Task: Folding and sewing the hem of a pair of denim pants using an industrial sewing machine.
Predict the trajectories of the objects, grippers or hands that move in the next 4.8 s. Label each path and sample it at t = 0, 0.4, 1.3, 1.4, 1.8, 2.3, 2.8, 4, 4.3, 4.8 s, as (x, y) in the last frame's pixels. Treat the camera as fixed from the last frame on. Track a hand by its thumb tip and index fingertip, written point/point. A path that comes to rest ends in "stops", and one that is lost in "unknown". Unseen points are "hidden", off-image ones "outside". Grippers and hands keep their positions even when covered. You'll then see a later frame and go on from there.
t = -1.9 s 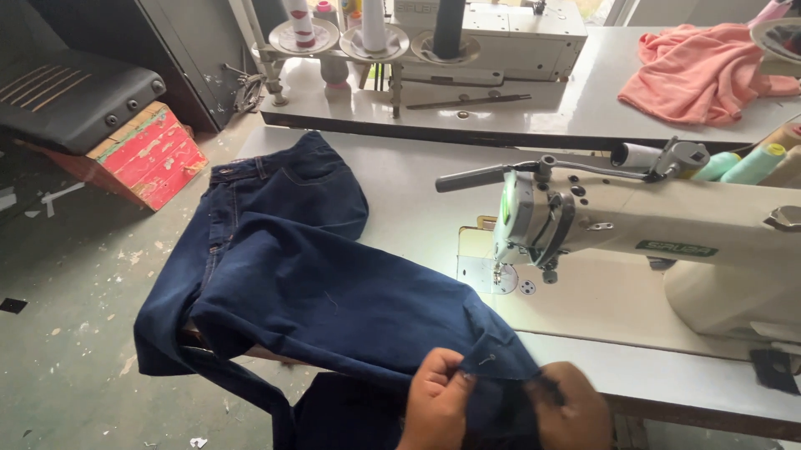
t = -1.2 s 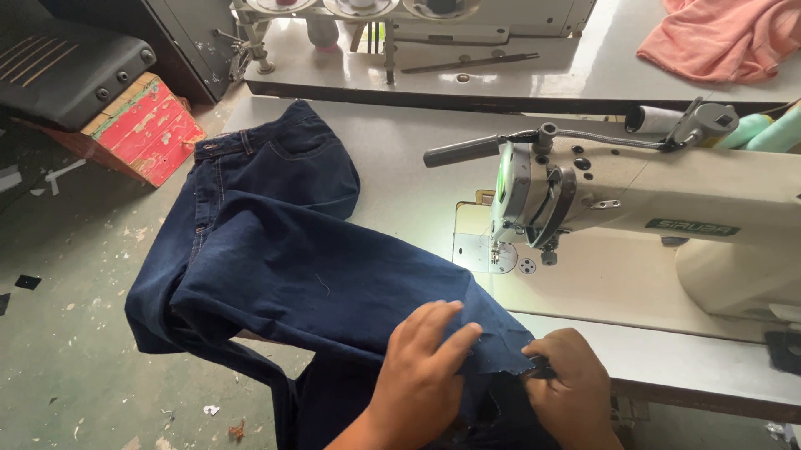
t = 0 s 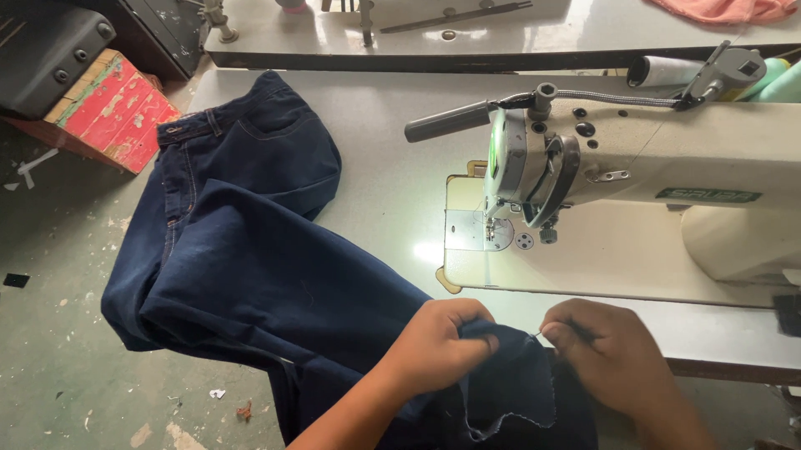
blue-handled thread snips: (541, 336) (571, 355) (531, 347) (535, 346) (666, 273) (684, 277) stops
left hand: (495, 342)/(496, 336) (530, 356)/(523, 362) (518, 310)/(510, 330) (515, 310)/(508, 329) (353, 407)/(344, 409) outside/(358, 437) (441, 414)/(448, 414) (464, 373)/(450, 385) (465, 382)/(448, 388) (462, 358)/(478, 361)
right hand: (547, 325)/(546, 340) (585, 358)/(583, 341) (540, 355)/(539, 342) (557, 352)/(549, 335) (643, 309)/(654, 283) (504, 423)/(489, 402) (561, 404)/(560, 377) (493, 358)/(481, 381) (496, 354)/(488, 370) (491, 375)/(482, 376)

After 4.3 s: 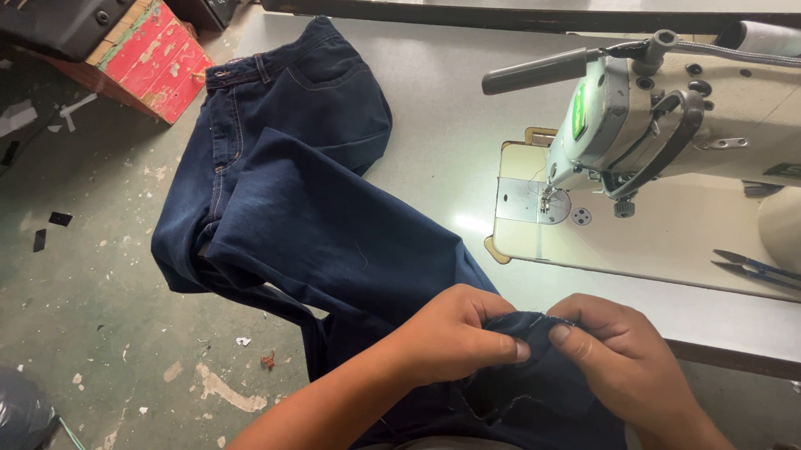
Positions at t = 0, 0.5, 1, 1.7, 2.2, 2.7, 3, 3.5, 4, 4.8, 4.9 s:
dark blue denim pants: (315, 220) (314, 220) (313, 220) (311, 220) (306, 213) (295, 210) (294, 206) (297, 196) (296, 199) (305, 196) (306, 196)
left hand: (527, 350)/(506, 354) (522, 327)/(538, 331) (525, 342)/(535, 341) (521, 353)/(518, 343) (514, 258)/(517, 262) (530, 232)/(530, 232) (534, 247)/(513, 251) (543, 274)/(523, 279) (471, 273)/(467, 254) (506, 293)/(510, 259) (503, 288)/(510, 259)
right hand: (553, 327)/(541, 342) (551, 347)/(542, 346) (570, 335)/(543, 331) (539, 346)/(538, 359) (558, 299)/(574, 310) (574, 272)/(568, 266) (565, 275)/(556, 268) (572, 289)/(564, 290) (499, 355)/(522, 276) (523, 338)/(524, 286) (522, 335)/(524, 286)

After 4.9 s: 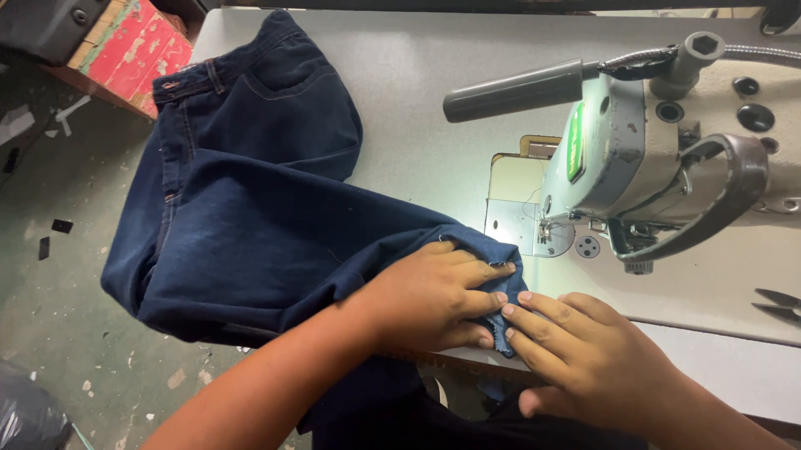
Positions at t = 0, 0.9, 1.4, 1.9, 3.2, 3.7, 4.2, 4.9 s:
dark blue denim pants: (273, 221) (293, 166) (306, 180) (319, 203) (275, 196) (273, 192) (269, 194) (265, 194)
left hand: (490, 342)/(500, 304) (521, 256)/(514, 233) (514, 310)/(496, 321) (502, 317)/(479, 305) (455, 302)/(479, 268) (532, 287)/(563, 277) (522, 282)/(536, 282) (535, 273)/(554, 274)
right hand: (510, 408)/(515, 338) (500, 330)/(539, 257) (543, 302)/(537, 257) (520, 340)/(523, 317) (548, 346)/(572, 357) (577, 347)/(593, 353) (550, 330)/(554, 315) (568, 328)/(566, 303)

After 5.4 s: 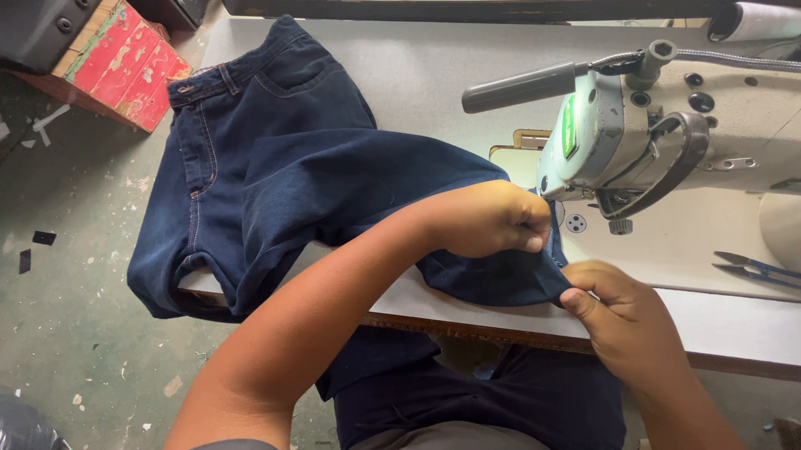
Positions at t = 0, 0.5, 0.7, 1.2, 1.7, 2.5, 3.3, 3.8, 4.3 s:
dark blue denim pants: (298, 185) (300, 184) (298, 184) (317, 177) (327, 174) (312, 182) (310, 184) (315, 182) (319, 180)
left hand: (536, 246)/(533, 245) (502, 267)/(514, 253) (499, 264)/(493, 272) (513, 334)/(507, 323) (504, 327)/(485, 333) (516, 337)/(507, 286) (529, 342)/(511, 275) (528, 316)/(498, 247) (528, 326)/(542, 244)
right hand: (567, 291)/(559, 288) (571, 279)/(559, 275) (536, 286)/(523, 284) (502, 294)/(521, 273) (526, 308)/(538, 309) (533, 327)/(533, 325) (536, 326)/(541, 329) (535, 309)/(558, 322) (565, 295)/(541, 286)

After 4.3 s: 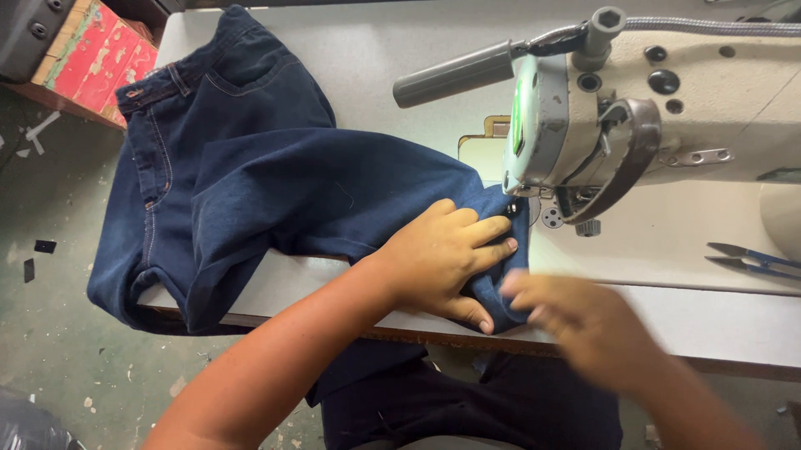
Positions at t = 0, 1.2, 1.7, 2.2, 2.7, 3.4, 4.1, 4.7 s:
left hand: (493, 337)/(512, 244) (500, 336)/(511, 254) (503, 319)/(506, 237) (501, 315)/(507, 232) (495, 307)/(511, 229) (486, 315)/(509, 246) stops
right hand: (536, 300)/(513, 289) (528, 317)/(517, 315) (515, 325)/(514, 322) (515, 289)/(526, 222) (515, 288)/(525, 221) (518, 301)/(519, 267) (521, 299)/(516, 269) (520, 304)/(534, 227)

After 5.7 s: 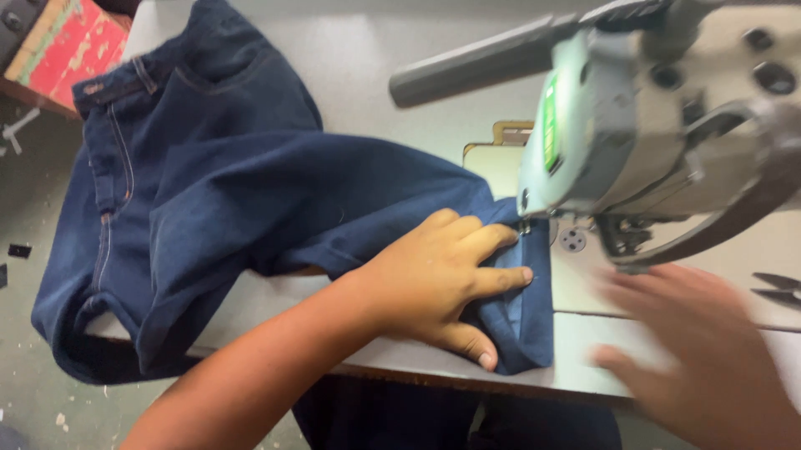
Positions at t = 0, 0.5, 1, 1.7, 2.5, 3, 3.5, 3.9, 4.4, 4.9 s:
dark blue denim pants: (238, 198) (238, 202) (234, 208) (222, 214) (222, 216) (227, 216) (227, 213) (229, 212) (229, 210) (227, 206)
left hand: (495, 370)/(531, 275) (496, 359)/(529, 275) (501, 360)/(530, 275) (503, 417)/(495, 345) (521, 389)/(536, 253) (493, 398)/(517, 292) (511, 386)/(488, 287) (507, 380)/(500, 283) (505, 347)/(505, 260) (503, 321)/(505, 241)

